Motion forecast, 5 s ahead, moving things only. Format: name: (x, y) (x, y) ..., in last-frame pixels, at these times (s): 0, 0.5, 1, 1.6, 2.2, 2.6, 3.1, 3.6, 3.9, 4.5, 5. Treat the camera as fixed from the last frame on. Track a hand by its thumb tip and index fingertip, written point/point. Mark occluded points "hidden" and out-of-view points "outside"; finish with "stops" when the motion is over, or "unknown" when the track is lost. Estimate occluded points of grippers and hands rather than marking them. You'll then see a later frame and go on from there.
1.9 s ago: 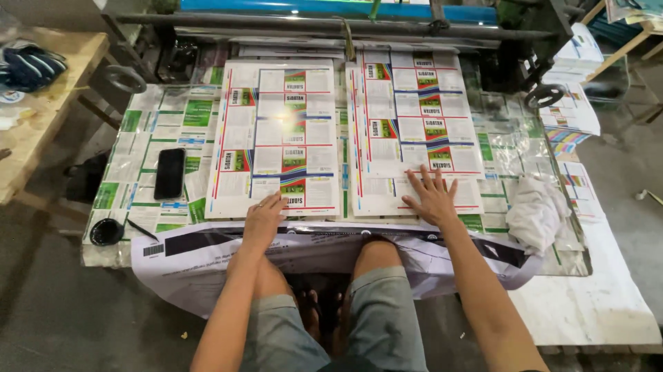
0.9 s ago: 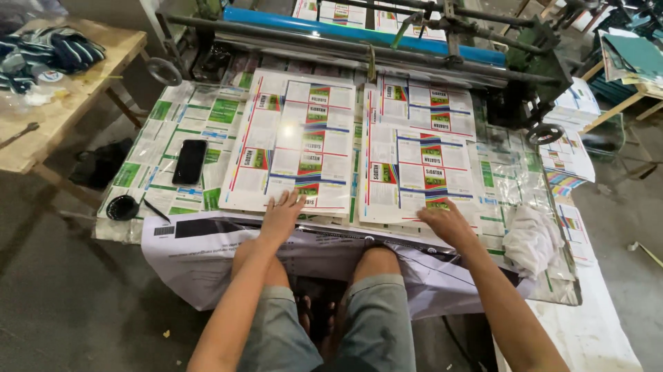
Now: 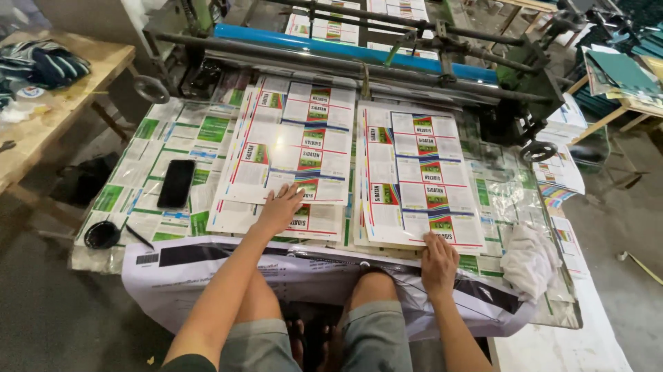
printed label sheet: (296, 138) (310, 115) (312, 102) (319, 95) (319, 95) hidden hidden hidden hidden hidden hidden
printed label sheet: (418, 174) (426, 156) (430, 161) (433, 191) (441, 171) (439, 137) (436, 130) (436, 130) (436, 130) hidden hidden
printed label sheet: (285, 220) (285, 220) (285, 220) (294, 182) (294, 163) (292, 151) (285, 160) (292, 155) (297, 153) (302, 139) (308, 124)
printed label sheet: hidden hidden hidden hidden hidden (414, 216) (414, 199) (422, 173) (427, 175) stops
left hand: (299, 206)/(303, 192) (307, 184)/(309, 170) (316, 194)/(315, 169) (290, 232)/(297, 213) (283, 224)/(288, 214) (279, 218)/(283, 211) (283, 228)/(289, 221) (282, 214)/(282, 213) (294, 223)/(288, 220) (290, 209)/(303, 194) (306, 183)/(314, 170)
right hand: (427, 249)/(427, 236) (426, 246)/(426, 233) (426, 244)/(426, 228) (410, 252)/(416, 232) (401, 233)/(412, 209) (399, 204)/(412, 181) (403, 254)/(402, 228) (432, 221)/(432, 221) (421, 240)/(423, 227) (423, 248)/(421, 233) (421, 250)/(419, 235)

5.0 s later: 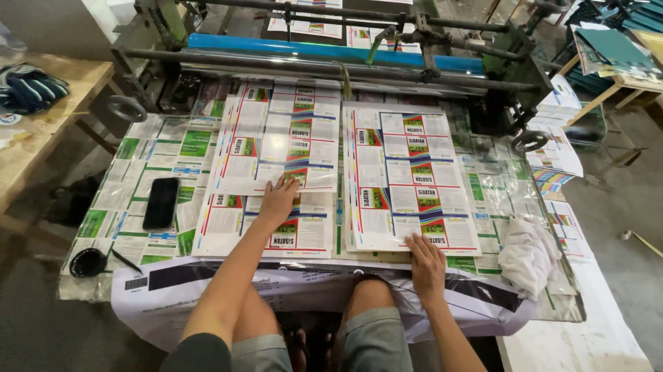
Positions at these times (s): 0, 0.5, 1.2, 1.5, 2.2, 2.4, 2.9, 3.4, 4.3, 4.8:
printed label sheet: (284, 134) (282, 102) (282, 102) (282, 102) hidden hidden hidden hidden hidden hidden
printed label sheet: (412, 178) (398, 173) (407, 180) (407, 158) (397, 124) (397, 124) (397, 124) hidden hidden hidden
printed label sheet: (269, 224) (274, 197) (268, 182) (270, 170) (258, 161) (266, 168) (269, 171) (270, 167) (274, 130) (272, 118)
printed label sheet: hidden hidden hidden (401, 232) (401, 232) (396, 224) (390, 209) (397, 182) (378, 145) (361, 157)
left hand: (290, 194)/(298, 180) (285, 238)/(279, 210) (267, 242)/(274, 230) (263, 247)/(275, 232) (262, 226)/(265, 207) (266, 241)/(276, 223) (275, 242)/(279, 225) (274, 239)/(279, 222) (284, 195)/(285, 180) (292, 188)/(292, 169)
right hand: (414, 253)/(410, 238) (412, 238)/(406, 231) (391, 249)/(400, 223) (391, 232)/(400, 206) (393, 253)/(394, 220) (409, 244)/(398, 221) (409, 231)/(418, 228) (411, 229)/(425, 230) (412, 244)/(412, 227) (410, 245)/(409, 226)

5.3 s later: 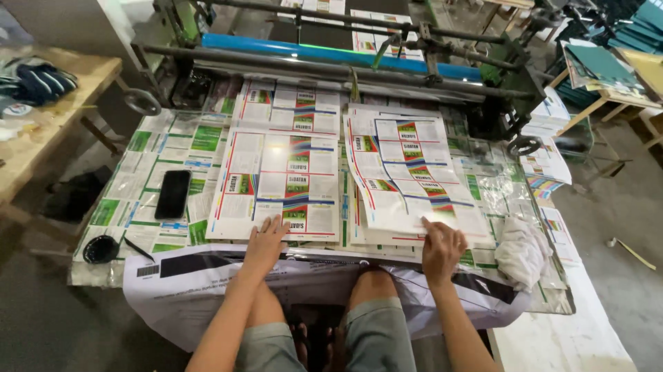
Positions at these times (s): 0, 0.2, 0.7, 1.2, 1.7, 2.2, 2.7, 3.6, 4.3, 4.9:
printed label sheet: (409, 174) (406, 180) (432, 174) (426, 145) (406, 120) (406, 120) (406, 120) hidden hidden hidden
printed label sheet: (280, 184) (281, 177) (290, 164) (294, 161) (283, 158) (286, 162) (288, 135) (296, 121) (303, 97) (303, 97)
printed label sheet: hidden hidden hidden (409, 223) (408, 201) (414, 190) (415, 173) (411, 175) (414, 174) (412, 158)
printed label sheet: hidden hidden hidden hidden hidden hidden (282, 210) (282, 210) (284, 175) (285, 158)
left hand: (285, 245)/(288, 222) (281, 235)/(286, 220) (272, 233)/(282, 222) (285, 237)/(289, 219) (276, 228)/(285, 210) (278, 226)/(288, 209) (290, 202)/(295, 189) (296, 179)/(299, 164) (285, 241)/(289, 221) (280, 233)/(285, 220)
right hand: (424, 233)/(420, 217) (399, 258)/(404, 235) (393, 233)/(405, 209) (388, 213)/(400, 189) (396, 250)/(402, 215) (411, 244)/(409, 237) (417, 246)/(414, 234) (414, 249)/(412, 237) (405, 253)/(408, 232) (399, 221)/(406, 199)

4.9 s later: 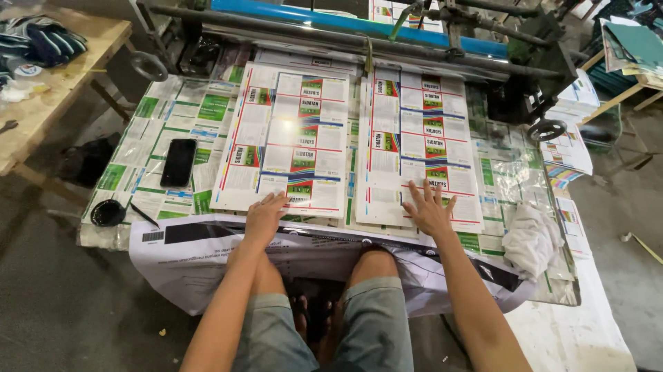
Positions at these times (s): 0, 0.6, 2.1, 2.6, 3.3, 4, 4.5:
printed label sheet: (420, 139) (416, 112) hidden hidden hidden hidden hidden
printed label sheet: (288, 136) (287, 133) (302, 106) (301, 102) (302, 70) (302, 70) hidden
printed label sheet: (420, 212) (420, 212) (441, 151) (437, 159) (423, 156) (422, 127) (423, 110)
printed label sheet: hidden hidden (285, 184) (285, 184) (283, 158) (286, 141) (284, 138)
printed label sheet: hidden hidden hidden hidden hidden (416, 206) (417, 182)
left hand: (283, 213)/(287, 200) (280, 210)/(287, 194) (296, 175)/(299, 158) (305, 172)/(304, 147) (282, 213)/(288, 197) (281, 208)/(286, 201) (281, 207)/(287, 193)
right hand: (404, 204)/(412, 181) (397, 197)/(409, 171) (422, 231)/(423, 218) (422, 232)/(422, 217) (401, 232)/(409, 207) (396, 194)/(406, 169) (399, 233)/(404, 199)

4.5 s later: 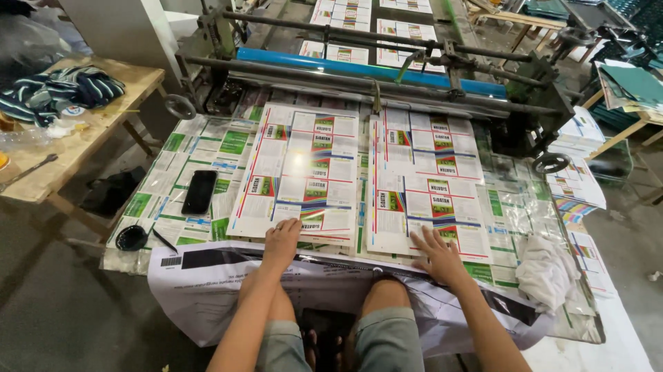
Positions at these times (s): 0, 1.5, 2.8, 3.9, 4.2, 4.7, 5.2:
printed label sheet: (300, 170) (304, 166) (313, 130) hidden hidden hidden hidden
printed label sheet: (427, 215) (423, 178) (428, 183) (425, 161) (427, 154) (424, 138) (424, 138)
printed label sheet: hidden hidden (296, 197) (304, 166) (304, 168) (295, 169) (302, 172)
printed label sheet: hidden hidden hidden (427, 229) (427, 229) (430, 205) (432, 193)
left hand: (294, 236)/(299, 223) (299, 235)/(305, 220) (309, 252)/(307, 224) (289, 236)/(298, 222) (301, 235)/(301, 225) stops
right hand: (410, 266)/(414, 232) (428, 252)/(430, 242) (428, 251)/(424, 240) (405, 223)/(417, 199) (400, 219)/(416, 195) (421, 261)/(415, 241) (425, 258)/(421, 249)

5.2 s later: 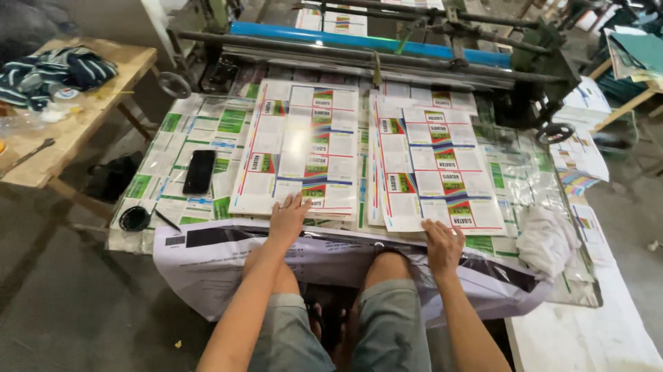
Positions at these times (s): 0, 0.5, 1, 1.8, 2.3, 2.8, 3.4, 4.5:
printed label sheet: (300, 147) (307, 131) (312, 109) (315, 80) (315, 80) hidden hidden hidden
printed label sheet: (435, 165) (435, 162) (431, 160) (433, 151) (431, 136) (427, 125) (424, 106) hidden
printed label sheet: hidden (294, 204) (294, 204) (298, 167) (302, 153) (299, 145) (298, 134) (306, 123)
printed label sheet: hidden hidden hidden hidden (431, 205) (431, 205) (430, 181) (437, 146)
left hand: (302, 213)/(309, 200) (304, 199)/(309, 188) (312, 171)/(317, 163) (318, 229)/(313, 197) (308, 216)/(312, 199) (308, 213)/(308, 205) (308, 194)/(307, 191) (304, 186)/(314, 174)
right hand: (427, 232)/(424, 223) (436, 237)/(429, 232) (429, 236)/(430, 237) (428, 232)/(423, 220) (424, 200)/(419, 193) (418, 181)/(416, 173) (426, 241)/(428, 216) (436, 232)/(438, 215)

